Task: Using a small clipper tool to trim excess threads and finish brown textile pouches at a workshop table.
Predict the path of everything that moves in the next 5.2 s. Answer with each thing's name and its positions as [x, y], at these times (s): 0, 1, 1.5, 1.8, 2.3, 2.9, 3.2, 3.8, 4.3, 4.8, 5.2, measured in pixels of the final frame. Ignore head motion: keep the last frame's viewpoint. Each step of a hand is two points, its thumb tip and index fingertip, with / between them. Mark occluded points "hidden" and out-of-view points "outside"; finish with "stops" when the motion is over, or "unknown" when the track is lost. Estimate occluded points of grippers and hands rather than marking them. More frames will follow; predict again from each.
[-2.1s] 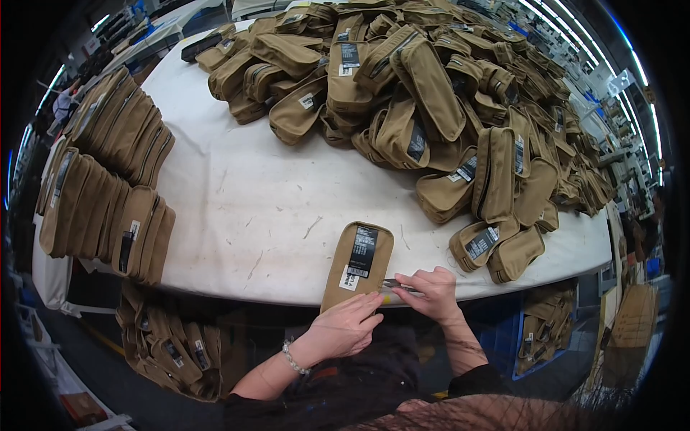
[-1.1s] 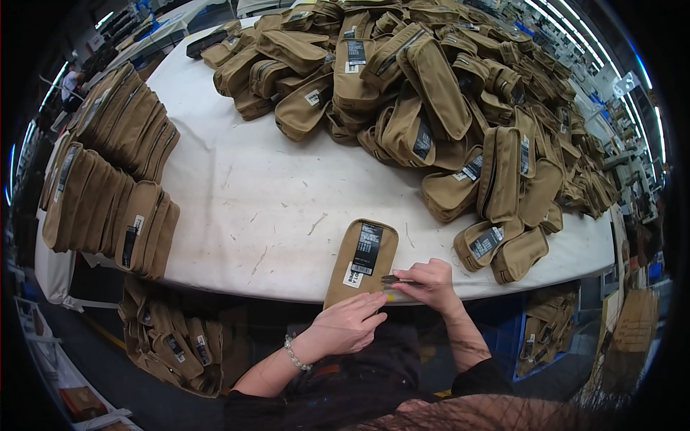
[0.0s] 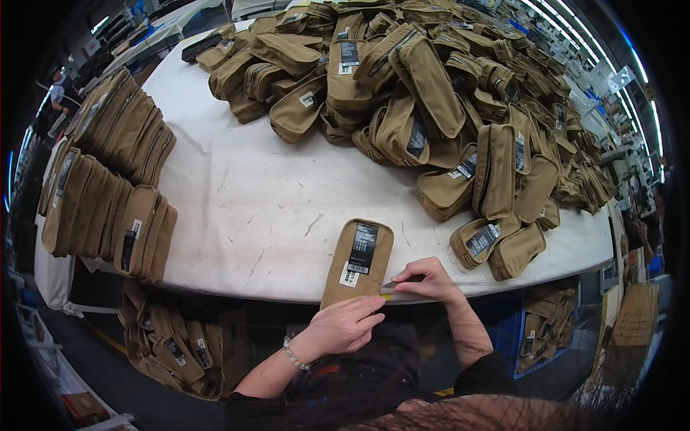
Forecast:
small metal thread clippers: [400, 282] [401, 253] [404, 253] [403, 253] [405, 254] [395, 286] [397, 284] [397, 287] [421, 270] [445, 283] [405, 302]
left hand: [369, 325]/[381, 315] [375, 317]/[388, 301] [393, 359]/[410, 334] [387, 328]/[394, 303] [380, 347]/[389, 337] [361, 333]/[376, 324] [360, 332]/[377, 324] [361, 331]/[377, 323] [363, 350]/[367, 339] [323, 326]/[326, 319] [335, 317]/[333, 307]
right hand: [397, 287]/[398, 280] [379, 258]/[397, 260] [380, 254]/[399, 261] [381, 253]/[399, 261] [383, 253]/[399, 262] [393, 291]/[391, 272] [391, 289]/[390, 273] [393, 292]/[392, 280] [414, 276]/[414, 262] [458, 276]/[437, 265] [397, 299]/[395, 281]

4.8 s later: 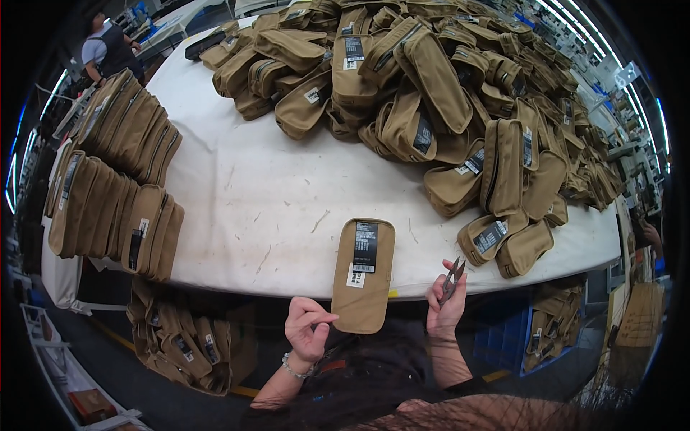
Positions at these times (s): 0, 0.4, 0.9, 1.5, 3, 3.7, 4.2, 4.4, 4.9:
brown zippered pouch: [362, 275] [362, 275] [363, 276] [362, 276] [354, 267] [368, 253] [375, 241] stops
small metal thread clippers: [452, 280] [411, 299] [402, 286] [422, 278] [397, 275] [417, 285] [424, 271] [424, 267] [413, 253]
left hand: [330, 323]/[333, 316] [342, 314]/[340, 304] [348, 314]/[344, 298] [336, 308]/[320, 286] [338, 298]/[335, 319] [349, 244]/[354, 268] [380, 273]/[379, 265] [378, 266]/[379, 263] [366, 245]/[364, 242]
right hand: [466, 273]/[444, 262] [404, 295]/[402, 278] [397, 290]/[403, 272] [419, 284]/[415, 273] [375, 286]/[388, 278] [375, 291]/[390, 275] [390, 271]/[391, 264] [389, 267]/[391, 257] [405, 260]/[413, 231]

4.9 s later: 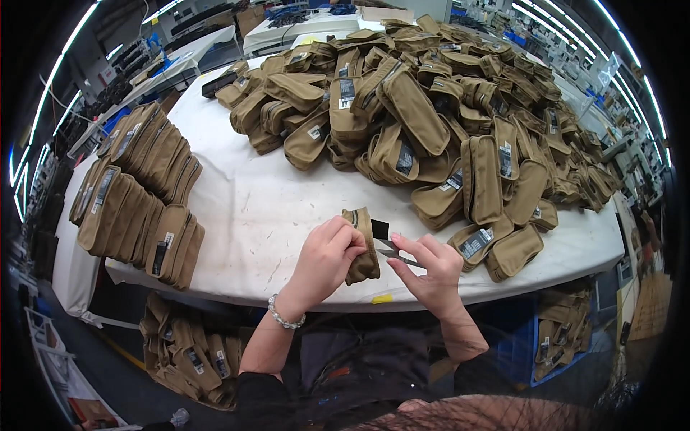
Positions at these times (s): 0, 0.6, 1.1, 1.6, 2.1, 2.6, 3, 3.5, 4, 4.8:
brown zippered pouch: [362, 245] [357, 244] [364, 243] [372, 301] [359, 325] [356, 322] [354, 316] [351, 309] [355, 298] [360, 274]
small metal thread clippers: [397, 253] [404, 262] [402, 254] [389, 269] [377, 282] [377, 275] [382, 278] [397, 307] [401, 308] [388, 288]
left hand: [358, 248]/[355, 245] [364, 344]/[361, 338] [363, 283]/[343, 274] [362, 298]/[355, 299] [338, 293]/[353, 295] [333, 281]/[353, 283] [331, 275]/[350, 277] [323, 269]/[342, 269] [328, 268]/[337, 262] [386, 326]/[371, 312]
right hand: [391, 261]/[395, 234] [372, 260]/[379, 265] [385, 254]/[393, 260] [370, 292]/[390, 287] [365, 287]/[354, 283] [364, 279]/[355, 279] [371, 278]/[369, 289] [379, 311]/[383, 318] [378, 316]/[392, 318] [374, 292]/[385, 295]

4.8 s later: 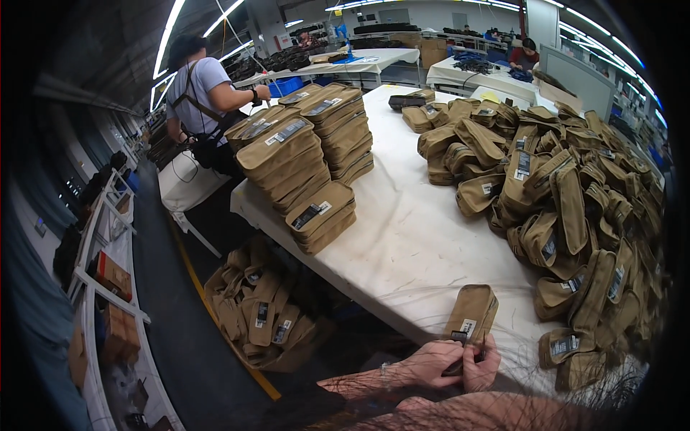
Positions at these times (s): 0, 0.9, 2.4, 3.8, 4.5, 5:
brown zippered pouch: [470, 324] [448, 320] [440, 313] [458, 314] stops
small metal thread clippers: [483, 347] [474, 342] [490, 336] [494, 344] [495, 333] [485, 338]
left hand: [462, 378]/[460, 360] [434, 332]/[434, 347] [448, 313]/[459, 314] [464, 343]/[466, 331] [465, 335]/[465, 332] [466, 333]/[466, 331]
right hand: [470, 345]/[477, 352] [452, 337]/[462, 344] [467, 338]/[481, 340] [469, 345]/[485, 346] [489, 335]/[496, 325] [484, 345]/[486, 335]

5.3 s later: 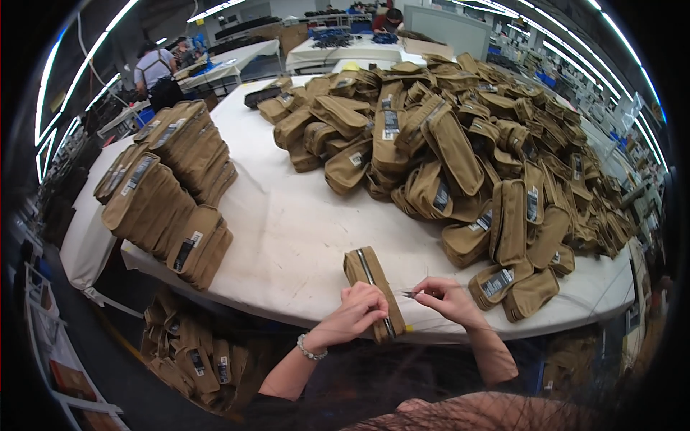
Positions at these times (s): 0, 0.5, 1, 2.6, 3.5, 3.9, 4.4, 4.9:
small metal thread clippers: [415, 294] [408, 291] [413, 301] [415, 310] [412, 306] [414, 313] stops
left hand: [384, 314]/[381, 313] [409, 365]/[404, 361] [409, 352]/[417, 334] [384, 344]/[408, 334] stops
right hand: [412, 306]/[412, 300] [409, 296]/[402, 300] [408, 307]/[403, 294] [410, 318]/[409, 305] [408, 313]/[416, 306] [411, 321]/[418, 312] stops

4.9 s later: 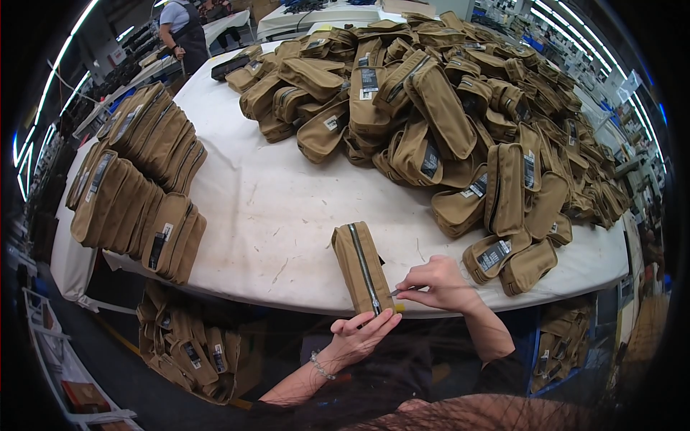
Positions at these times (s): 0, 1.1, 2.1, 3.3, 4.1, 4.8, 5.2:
brown zippered pouch: [362, 269] [369, 274] [368, 275] [372, 277] [374, 277] stops
small metal thread clippers: [404, 290] [383, 286] [379, 288] [385, 289] [390, 284] [382, 288] [382, 290]
left hand: [377, 329]/[396, 317] [364, 292]/[360, 299] [372, 300]/[367, 300] [372, 298]/[375, 295] [370, 301]/[381, 284] [373, 295]/[381, 291] [373, 301]/[383, 284]
right hand: [401, 301]/[407, 292] [379, 294]/[372, 274] [377, 291]/[366, 276] [382, 294]/[375, 277] [387, 294]/[389, 278] [380, 296]/[380, 281] [380, 295]/[386, 286]

